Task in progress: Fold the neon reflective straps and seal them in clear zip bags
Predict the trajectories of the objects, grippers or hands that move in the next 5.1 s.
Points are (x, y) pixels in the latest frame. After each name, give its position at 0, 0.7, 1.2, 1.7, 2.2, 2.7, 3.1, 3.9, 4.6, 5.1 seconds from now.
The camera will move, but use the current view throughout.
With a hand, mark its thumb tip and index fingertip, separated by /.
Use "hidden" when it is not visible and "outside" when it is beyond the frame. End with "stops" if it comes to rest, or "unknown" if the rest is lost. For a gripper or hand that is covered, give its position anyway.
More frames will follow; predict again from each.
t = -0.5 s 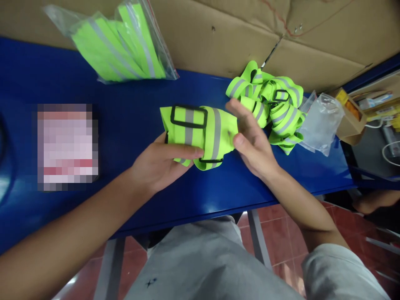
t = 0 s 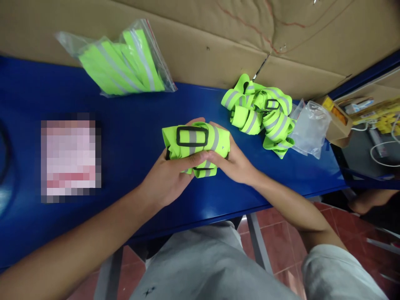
neon reflective strap with black buckles: (196, 146) (170, 141) (151, 136) (172, 148) (173, 156) (195, 188) (189, 172) (177, 152) (168, 135) (159, 128)
clear zip bag: (311, 128) (311, 130) (267, 135) (221, 149) (220, 125) (226, 128) (233, 127) (222, 117) (197, 109) (192, 110)
left hand: (212, 152)/(201, 119) (184, 144)/(177, 108) (163, 144)/(163, 101) (177, 151)/(183, 120) (189, 175)/(185, 136) (201, 206)/(216, 168) (200, 186)/(206, 152) unknown
right hand: (212, 155)/(209, 123) (329, 111)/(336, 115) (245, 148)/(236, 149) (219, 150)/(216, 148) (220, 143)/(228, 137) (221, 136)/(234, 126) (224, 141)/(224, 138) (213, 152)/(217, 133) (202, 152)/(204, 159) (176, 174)/(184, 179)

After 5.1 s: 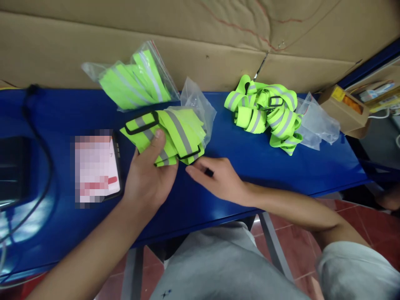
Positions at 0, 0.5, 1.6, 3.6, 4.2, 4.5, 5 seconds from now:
neon reflective strap with black buckles: (168, 135) (178, 135) (183, 135) hidden (195, 148) (196, 143) (202, 145)
clear zip bag: (196, 115) (200, 118) (204, 113) (217, 113) (216, 102) (207, 122) (209, 112)
left hand: (165, 127)/(162, 118) (184, 140)/(174, 128) (192, 145)/(181, 122) unknown
right hand: (185, 176)/(193, 181) (204, 144)/(212, 159) (208, 144)/(216, 136) (204, 156)/(204, 164) (208, 161)/(204, 154) (208, 150)/(191, 149) (201, 151)/(199, 146)

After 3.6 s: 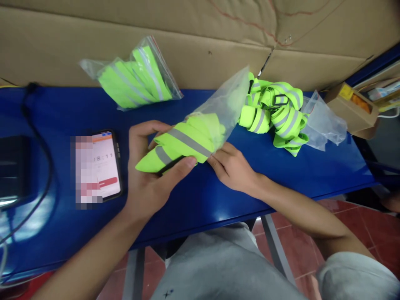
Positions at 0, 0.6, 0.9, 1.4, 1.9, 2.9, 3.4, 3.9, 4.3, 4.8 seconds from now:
neon reflective strap with black buckles: hidden (197, 149) (199, 144) (205, 146) (208, 147) (187, 137) (182, 140) (186, 138) (179, 142) (198, 151)
clear zip bag: (220, 112) (220, 101) (210, 122) (212, 112) (213, 112) (138, 105) (134, 108) (151, 115) (166, 137) (181, 150)
right hand: (207, 157)/(206, 165) (210, 163)/(206, 156) (211, 152)/(193, 150) (203, 152)/(201, 147) (199, 157)/(196, 141) (204, 159)/(212, 136) (204, 153)/(205, 138) (206, 153)/(210, 134) (210, 148)/(210, 127) (212, 158)/(209, 137)

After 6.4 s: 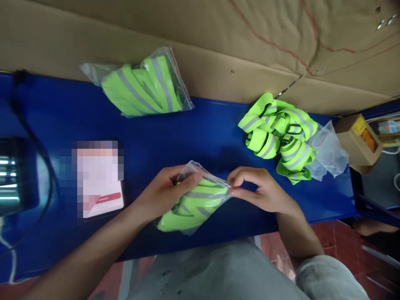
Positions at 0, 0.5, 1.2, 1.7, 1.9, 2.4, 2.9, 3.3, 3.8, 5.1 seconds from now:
neon reflective strap with black buckles: (193, 203) (195, 195) (192, 197) (191, 202) (190, 201) (193, 200) (195, 201) (197, 205) (201, 210) (207, 219)
clear zip bag: (194, 197) (197, 190) (193, 192) (192, 196) (191, 196) (194, 195) (195, 197) (198, 201) (201, 206) (207, 215)
left hand: (205, 177)/(210, 177) (193, 165)/(202, 169) (192, 172)/(199, 174) (201, 189)/(196, 187) (199, 179)/(196, 180) (199, 174)/(200, 176) (200, 175)/(202, 176) (204, 177)/(206, 176) (211, 183)/(212, 178) (210, 196)/(211, 174)
right hand: (229, 196)/(232, 194) (229, 186)/(232, 183) (223, 193)/(217, 191) (224, 193)/(219, 173) (223, 188)/(223, 184) (225, 183)/(227, 183) (224, 183)/(227, 183) (221, 186)/(223, 185) (218, 190)/(220, 187) (214, 195)/(217, 194)

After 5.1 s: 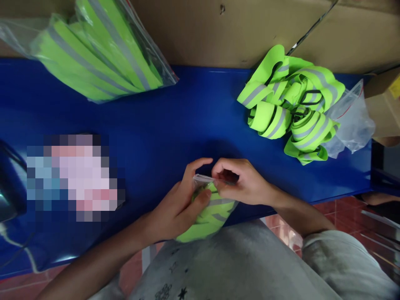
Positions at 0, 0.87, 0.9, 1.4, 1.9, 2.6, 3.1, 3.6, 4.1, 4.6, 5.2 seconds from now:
neon reflective strap with black buckles: (206, 213) (208, 223) (208, 223) (201, 218) (198, 219) stops
clear zip bag: (206, 209) (209, 220) (209, 220) (206, 212) (202, 215) (198, 219) stops
left hand: (208, 188)/(208, 163) (215, 200)/(213, 157) (215, 200)/(213, 157) (215, 192)/(219, 178) (218, 194)/(213, 198) (216, 194)/(208, 201) (216, 191)/(204, 201) (215, 191)/(202, 201) (216, 191)/(204, 202) stops
right hand: (214, 187)/(216, 185) (208, 187)/(214, 190) (207, 187)/(214, 190) (213, 175)/(210, 177) (212, 180)/(212, 186) (212, 196)/(212, 192) (214, 193)/(217, 186) (211, 192)/(214, 184) (212, 190)/(214, 187) (214, 191)/(226, 186) (212, 190)/(214, 188)

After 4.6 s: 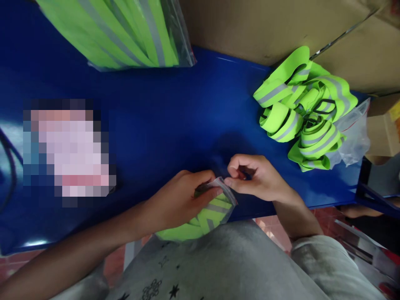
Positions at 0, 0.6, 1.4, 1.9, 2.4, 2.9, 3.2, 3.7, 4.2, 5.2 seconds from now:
neon reflective strap with black buckles: (198, 216) (200, 215) (205, 210) (212, 208) (203, 211) (203, 215) (206, 210) (204, 206) (206, 209) (208, 195)
clear zip bag: (200, 212) (203, 212) (207, 208) (215, 204) (208, 208) (207, 213) (209, 208) (204, 205) (206, 207) (210, 193)
left hand: (221, 188)/(206, 198) (220, 186)/(209, 197) (212, 176)/(219, 177) (218, 186)/(212, 184) (217, 183)/(215, 188) (220, 180)/(209, 192) (209, 168)/(208, 185) (91, 168)/(46, 134) (205, 175)/(201, 140) (203, 157)/(211, 158)
right hand: (220, 186)/(232, 183) (218, 185)/(221, 183) (221, 182)/(216, 178) (220, 176)/(221, 175) (218, 180)/(216, 180) (218, 183)/(216, 184) (220, 173)/(219, 174) (220, 165)/(219, 167) (223, 168)/(218, 169) (237, 168)/(225, 164)

